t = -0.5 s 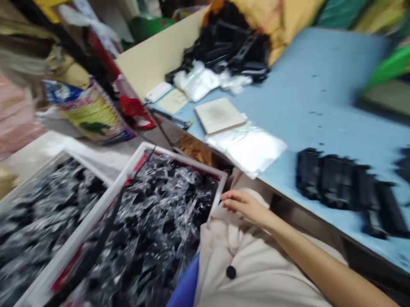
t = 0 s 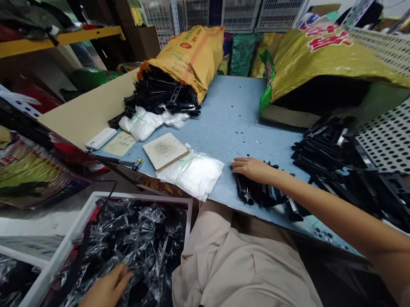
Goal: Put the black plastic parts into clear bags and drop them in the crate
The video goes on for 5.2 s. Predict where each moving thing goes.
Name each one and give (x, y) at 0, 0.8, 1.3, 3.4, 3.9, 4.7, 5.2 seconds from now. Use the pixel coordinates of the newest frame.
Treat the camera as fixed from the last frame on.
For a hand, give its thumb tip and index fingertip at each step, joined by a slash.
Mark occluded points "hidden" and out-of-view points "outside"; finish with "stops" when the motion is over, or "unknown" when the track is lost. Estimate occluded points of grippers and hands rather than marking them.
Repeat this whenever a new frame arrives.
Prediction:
black plastic part pair: (243, 185) (236, 166) (232, 163) hidden hidden hidden hidden
black plastic part pair: (263, 193) (263, 193) (263, 193) (263, 193) (264, 188) (221, 172) (220, 170)
left hand: (136, 268)/(133, 272) (210, 172)/(206, 171) (209, 172)/(203, 174) unknown
right hand: (242, 170)/(235, 174) (234, 177)/(225, 178) (230, 174)/(221, 177) (200, 210)/(200, 205) (266, 170)/(250, 168) (222, 176)/(216, 180) (222, 173)/(220, 180)

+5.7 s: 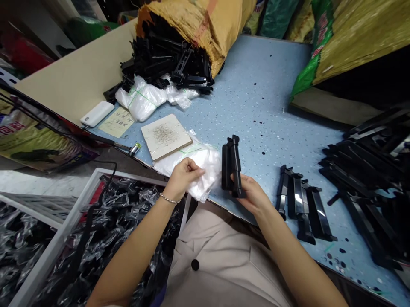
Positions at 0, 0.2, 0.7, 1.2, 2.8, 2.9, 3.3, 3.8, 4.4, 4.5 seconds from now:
black plastic part pair: (232, 166) (237, 169) (239, 170) (238, 207) hidden hidden hidden hidden hidden hidden
clear plastic bag: (206, 173) (203, 171) (215, 174) (215, 171) hidden hidden hidden hidden hidden hidden
clear plastic bag: hidden hidden hidden hidden (216, 192) (217, 193) (236, 194) (249, 183) (247, 187) (247, 186)
left hand: (206, 172)/(195, 170) (197, 172)/(191, 171) (210, 176)/(201, 174) (206, 181)/(215, 162) (165, 284)/(163, 285) (165, 271)/(165, 273) (235, 186)/(235, 188) (246, 189)/(243, 191) (249, 189)/(244, 189) (245, 185)/(241, 188)
right hand: (230, 177)/(227, 182) (238, 178)/(233, 180) (235, 180)/(228, 180) (246, 216)/(232, 219) (225, 200)/(213, 187) (228, 200)/(214, 188) (242, 202)/(238, 199) (262, 193)/(261, 184) (252, 183)/(252, 177) (253, 183)/(253, 177)

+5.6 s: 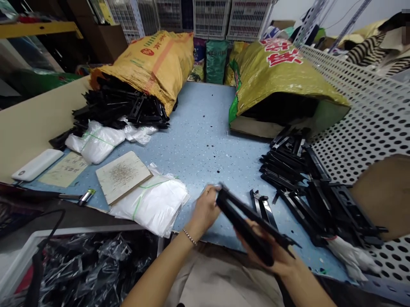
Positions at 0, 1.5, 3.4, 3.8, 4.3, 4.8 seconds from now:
black plastic part pair: (250, 223) (184, 228) hidden hidden hidden hidden
black plastic part pair: (264, 210) (264, 210) (264, 219) (256, 215) (204, 196) (178, 185)
clear plastic bag: (218, 193) (179, 227) hidden hidden hidden hidden
clear plastic bag: hidden hidden hidden hidden (167, 204) (161, 211)
left hand: (216, 204)/(220, 192) (177, 230)/(181, 219) (155, 241)/(154, 244) (165, 211)/(164, 216) (164, 208)/(153, 212) (162, 208)/(155, 206)
right hand: (250, 223)/(241, 224) (192, 229)/(185, 228) (265, 218)/(277, 217) (261, 221)/(259, 219) (200, 201)/(197, 206) (177, 192)/(175, 196)

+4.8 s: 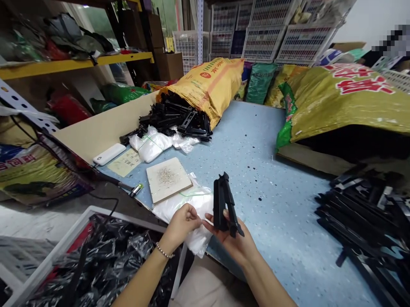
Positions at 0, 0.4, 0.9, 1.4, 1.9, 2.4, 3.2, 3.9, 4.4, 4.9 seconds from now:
black plastic part pair: (225, 205) (222, 204) (221, 206) (219, 217) (217, 229) (208, 228) (107, 265) hidden hidden hidden
clear plastic bag: (201, 226) (202, 226) (196, 220) (196, 215) (205, 215) (206, 219) (109, 264) hidden hidden hidden
left hand: (203, 223)/(195, 218) (202, 225)/(196, 219) (179, 221)/(186, 225) (184, 218)/(196, 203) (197, 240)/(215, 217) (219, 283)/(229, 252) (108, 291)/(107, 273) (114, 274)/(117, 262) (129, 249)/(120, 245) (160, 250)/(158, 238)
right hand: (226, 213)/(220, 216) (221, 211)/(215, 213) (220, 212)/(212, 214) unknown

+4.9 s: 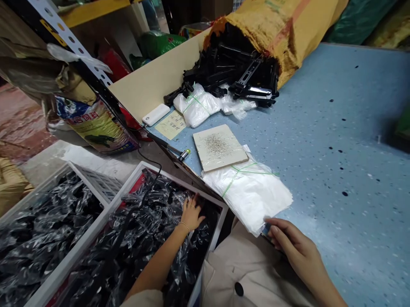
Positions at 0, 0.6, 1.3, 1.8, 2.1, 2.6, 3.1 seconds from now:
left hand: (200, 211)/(198, 200) (202, 209)/(200, 201) (193, 216)/(193, 212) (203, 212)/(202, 205) (202, 214)/(203, 209) (208, 239)/(210, 225) (208, 249)/(210, 234)
right hand: (274, 231)/(266, 223) (274, 232)/(266, 224) (274, 232)/(266, 224) (274, 231)/(266, 223) (273, 231)/(264, 224) (336, 254)/(320, 240) (399, 301)/(382, 280)

